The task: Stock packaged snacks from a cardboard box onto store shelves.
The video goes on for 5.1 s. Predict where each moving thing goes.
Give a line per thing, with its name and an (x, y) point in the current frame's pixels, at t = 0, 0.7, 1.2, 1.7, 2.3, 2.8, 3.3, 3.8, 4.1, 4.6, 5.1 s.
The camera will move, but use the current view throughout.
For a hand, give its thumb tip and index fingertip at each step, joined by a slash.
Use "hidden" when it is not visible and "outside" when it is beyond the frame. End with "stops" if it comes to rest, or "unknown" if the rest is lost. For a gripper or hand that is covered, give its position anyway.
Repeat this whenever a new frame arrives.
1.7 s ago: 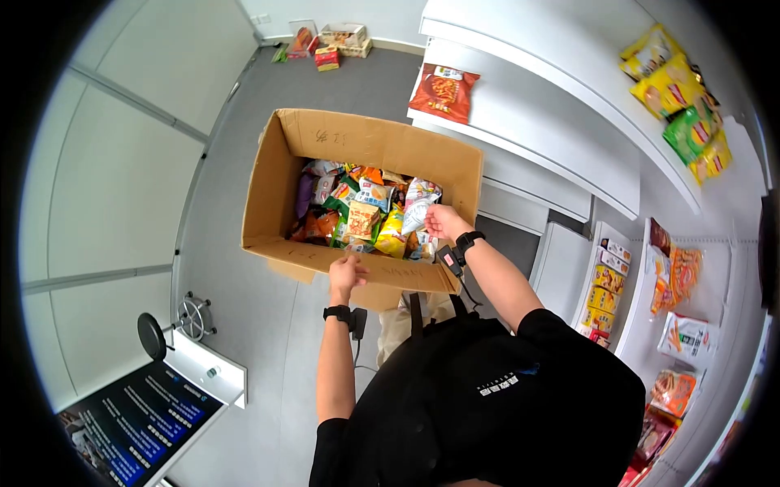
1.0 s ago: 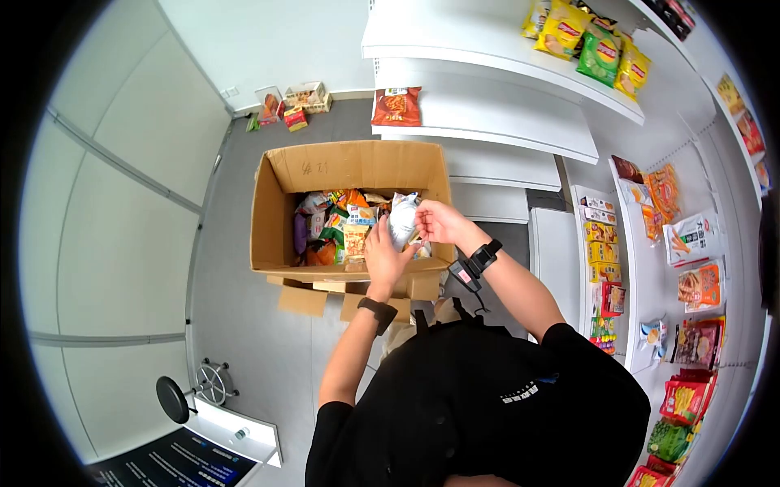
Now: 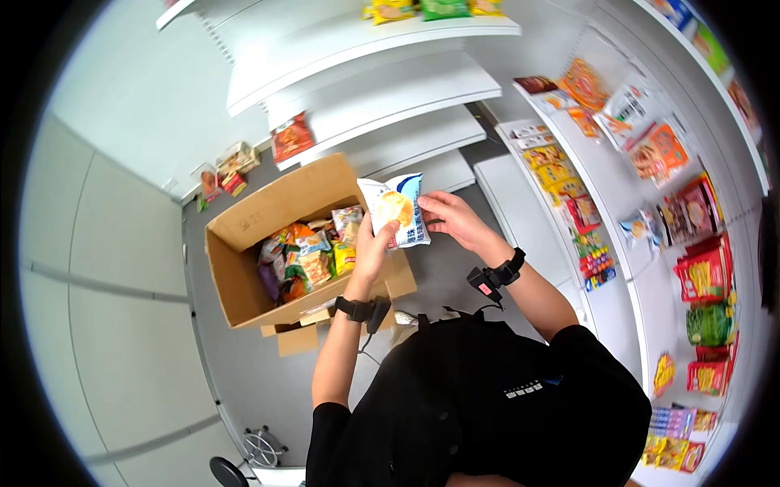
white and blue bread packet: (396, 211) (597, 246) (622, 252) (622, 248) (647, 261) (647, 255) stops
left hand: (394, 222)/(393, 208) (600, 262)/(599, 241) (621, 260)/(619, 248) (618, 244)/(615, 244) (611, 235)/(606, 233) (622, 251)/(616, 248) (624, 263)/(617, 260) (597, 258)/(590, 255) (552, 256)/(547, 254) (439, 260)/(441, 260) (354, 280)/(357, 278)
right hand: (423, 199)/(418, 204) (614, 270)/(605, 251) (633, 268)/(624, 259) (626, 260)/(620, 256) (649, 267)/(645, 266) (649, 260)/(642, 263) (652, 263)/(639, 272) (648, 286)/(632, 283) (635, 288)/(625, 286) (572, 250)/(571, 253) (479, 204)/(479, 208)

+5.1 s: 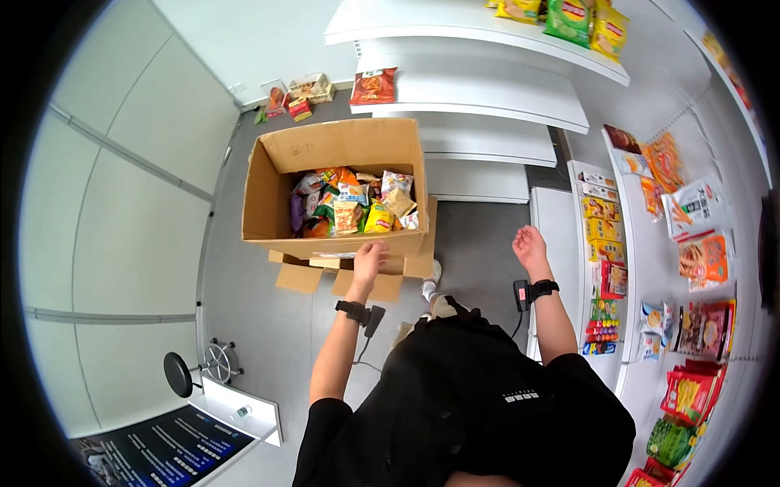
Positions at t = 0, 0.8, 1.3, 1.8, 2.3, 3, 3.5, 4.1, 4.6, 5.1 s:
white and blue bread packet: hidden (348, 227) (348, 227) (348, 227) (346, 224) (346, 222) (345, 224) (360, 163) (374, 147) (374, 184)
left hand: (381, 243)/(385, 243) (337, 218)/(340, 220) (341, 214)/(347, 219) (334, 229)/(343, 233) (342, 238)/(344, 232) (351, 214)/(350, 228) (342, 224)/(343, 228) (350, 180)/(355, 183) (356, 167)/(362, 164) (352, 193)/(363, 189)
right hand: (527, 226)/(525, 229) (421, 147)/(414, 155) (421, 146)/(417, 155) (423, 144)/(419, 152) (422, 146)/(419, 154) (423, 147)/(418, 154) (421, 146)/(418, 153) (422, 147)/(417, 154) (402, 134)/(392, 150) (394, 180)/(389, 178)

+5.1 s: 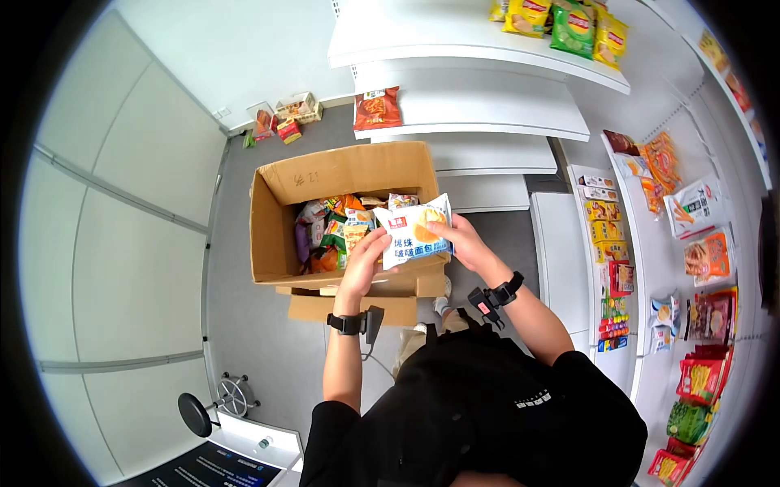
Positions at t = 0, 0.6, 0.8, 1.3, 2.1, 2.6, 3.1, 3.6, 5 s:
white and blue bread packet: (416, 231) (478, 290) (508, 301) (593, 373) (621, 430) (636, 409) (650, 384) (645, 382) (666, 363)
left hand: (386, 238)/(393, 231) (456, 301)/(460, 286) (488, 311)/(490, 301) (580, 379)/(579, 371) (617, 428)/(615, 420) (641, 403)/(636, 396) (652, 385)/(649, 377) (650, 370)/(649, 358) (650, 352)/(646, 342)
right hand: (432, 224)/(422, 219) (491, 290)/(488, 275) (521, 304)/(518, 289) (598, 378)/(598, 364) (623, 443)/(620, 428) (630, 425)/(625, 416) (637, 400)/(636, 394) (634, 391)/(633, 390) (652, 380)/(650, 376)

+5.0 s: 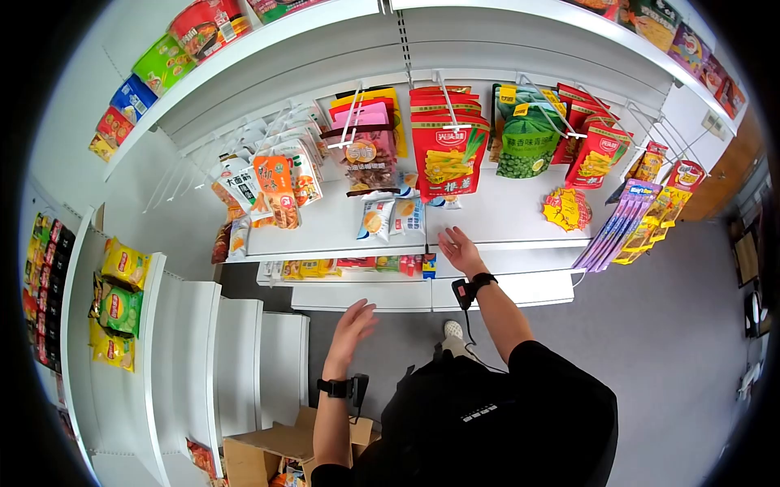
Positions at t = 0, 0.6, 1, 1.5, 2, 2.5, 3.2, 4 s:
left hand: (368, 313)/(367, 303) (391, 324)/(396, 314) (410, 348)/(414, 339) (441, 408)/(445, 407) (397, 465)/(403, 469) outside outside outside
right hand: (454, 233)/(454, 227) (479, 276)/(473, 269) (498, 293)/(488, 289) (524, 337)/(528, 344) (468, 368)/(478, 372) (380, 414)/(391, 416) (285, 461)/(292, 463) (280, 482)/(284, 483)

